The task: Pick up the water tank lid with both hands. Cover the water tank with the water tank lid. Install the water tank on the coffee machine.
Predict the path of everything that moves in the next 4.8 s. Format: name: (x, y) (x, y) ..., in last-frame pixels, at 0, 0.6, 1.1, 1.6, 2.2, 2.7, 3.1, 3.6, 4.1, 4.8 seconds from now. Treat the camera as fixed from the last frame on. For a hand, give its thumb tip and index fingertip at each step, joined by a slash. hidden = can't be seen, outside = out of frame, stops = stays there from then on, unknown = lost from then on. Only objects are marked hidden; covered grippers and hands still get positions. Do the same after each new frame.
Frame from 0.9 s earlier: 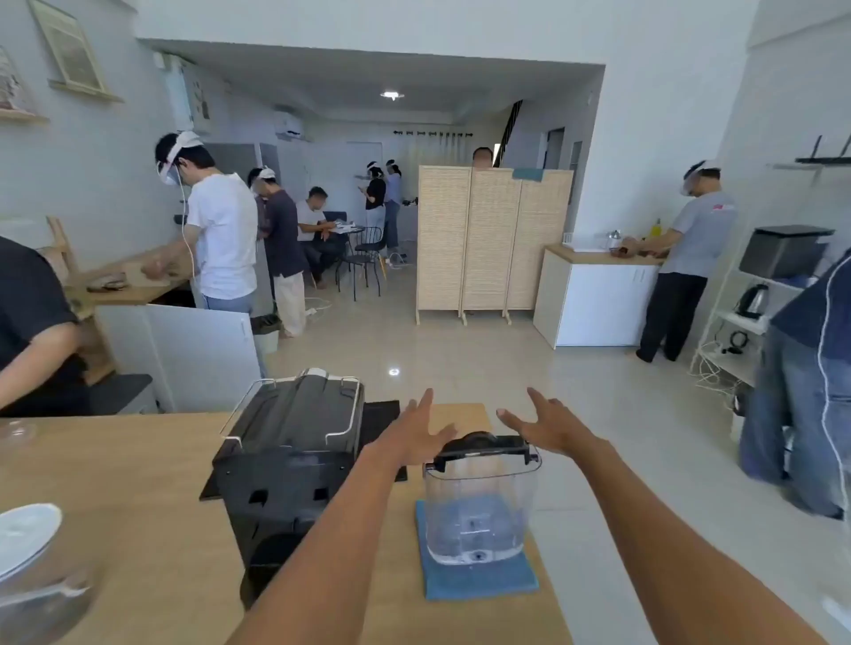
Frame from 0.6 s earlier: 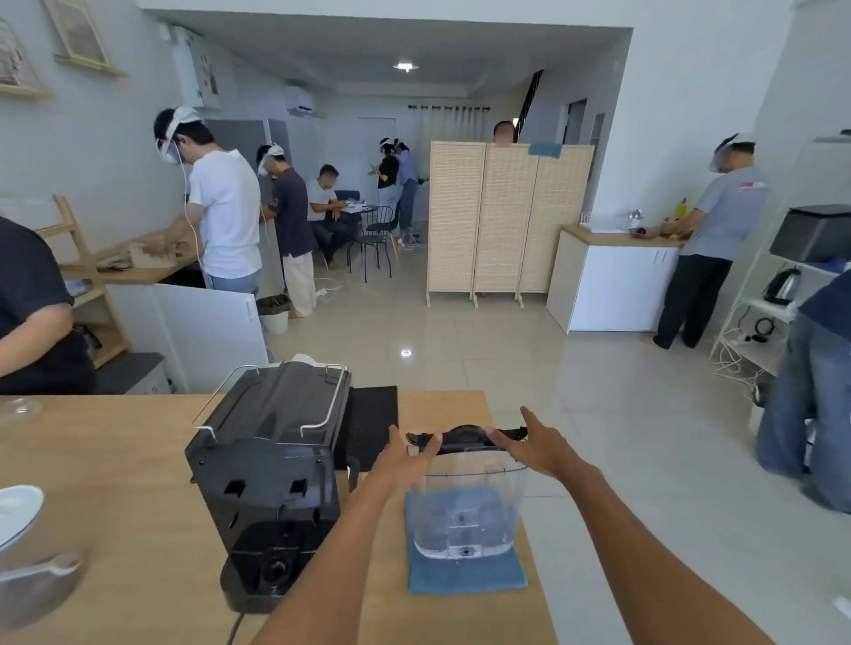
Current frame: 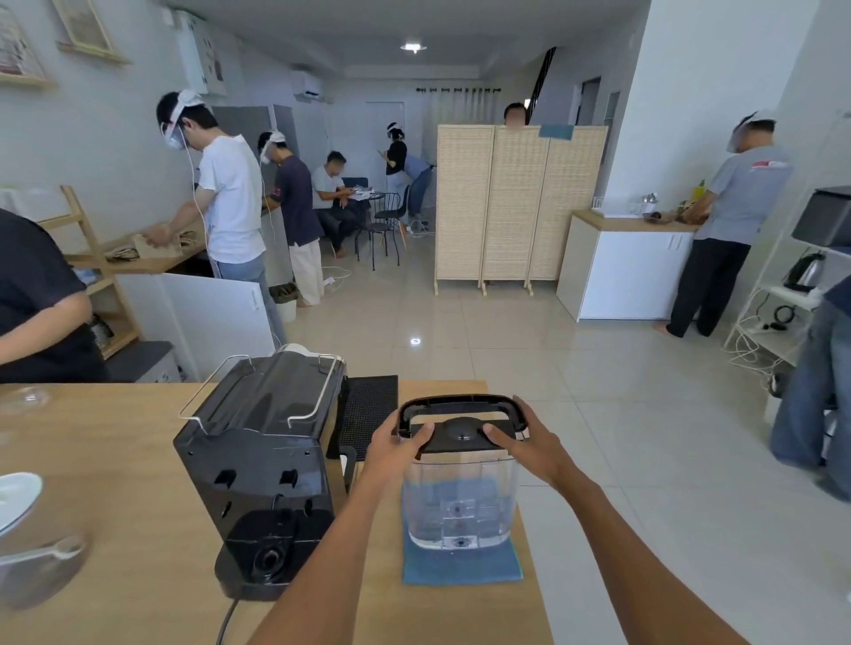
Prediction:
black water tank lid: (460, 420) (461, 418) (462, 418) (464, 420) (465, 435) (464, 445) (464, 448) (455, 451) (405, 459) (274, 432)
clear plastic water tank: (459, 496) (459, 496) (459, 496) (459, 496) (459, 496) (459, 496) (462, 507) (456, 511) (407, 529) (261, 519)
left hand: (432, 426)/(422, 413) (428, 395)/(411, 382) (429, 395)/(417, 379) (426, 395)/(413, 380) (437, 425)/(419, 395) (452, 459)/(411, 405) (452, 490)/(420, 420) (437, 488)/(413, 428) (378, 500)/(352, 431) (216, 476)/(190, 408)
right hand: (485, 426)/(510, 399) (499, 397)/(505, 387) (495, 386)/(500, 377) (497, 392)/(498, 383) (505, 422)/(520, 389) (496, 457)/(516, 408) (486, 484)/(505, 419) (478, 493)/(492, 423) (429, 511)/(451, 429) (272, 481)/(307, 403)

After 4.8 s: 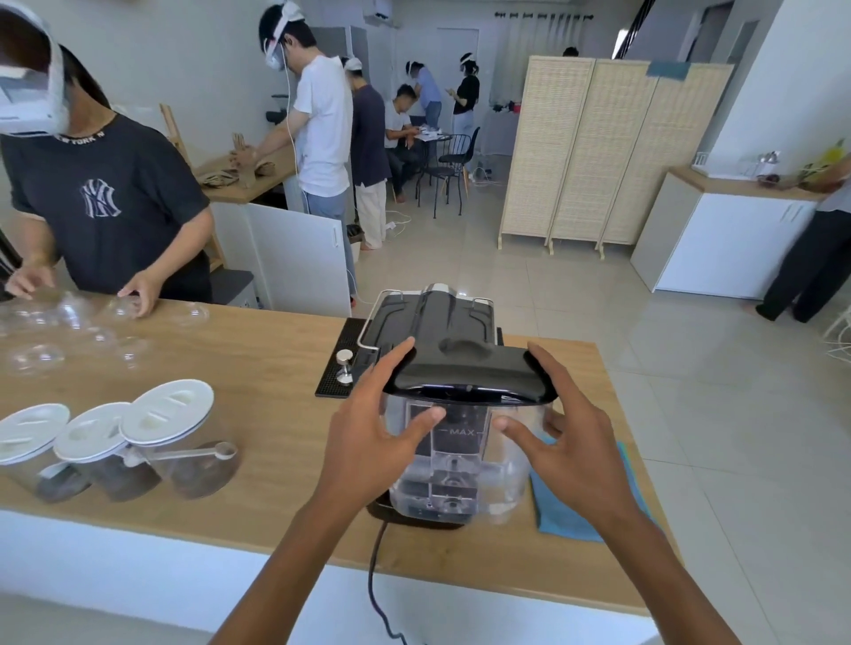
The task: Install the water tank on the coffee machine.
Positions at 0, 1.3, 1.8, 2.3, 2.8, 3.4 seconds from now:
black water tank lid: (469, 372) (434, 381) (432, 399) (432, 401) (443, 397) (443, 397)
clear plastic water tank: (461, 456) (410, 447) (410, 462) (414, 464) (431, 464) (431, 464)
left hand: (439, 409)/(408, 338) (393, 403)/(370, 340) (392, 421)/(372, 363) (394, 428)/(368, 366) (360, 525)/(340, 469) (359, 538)/(342, 484)
right hand: (499, 422)/(529, 347) (440, 419)/(479, 355) (439, 439)/(474, 378) (439, 439)/(481, 383) (452, 535)/(501, 496) (451, 549)/(492, 511)

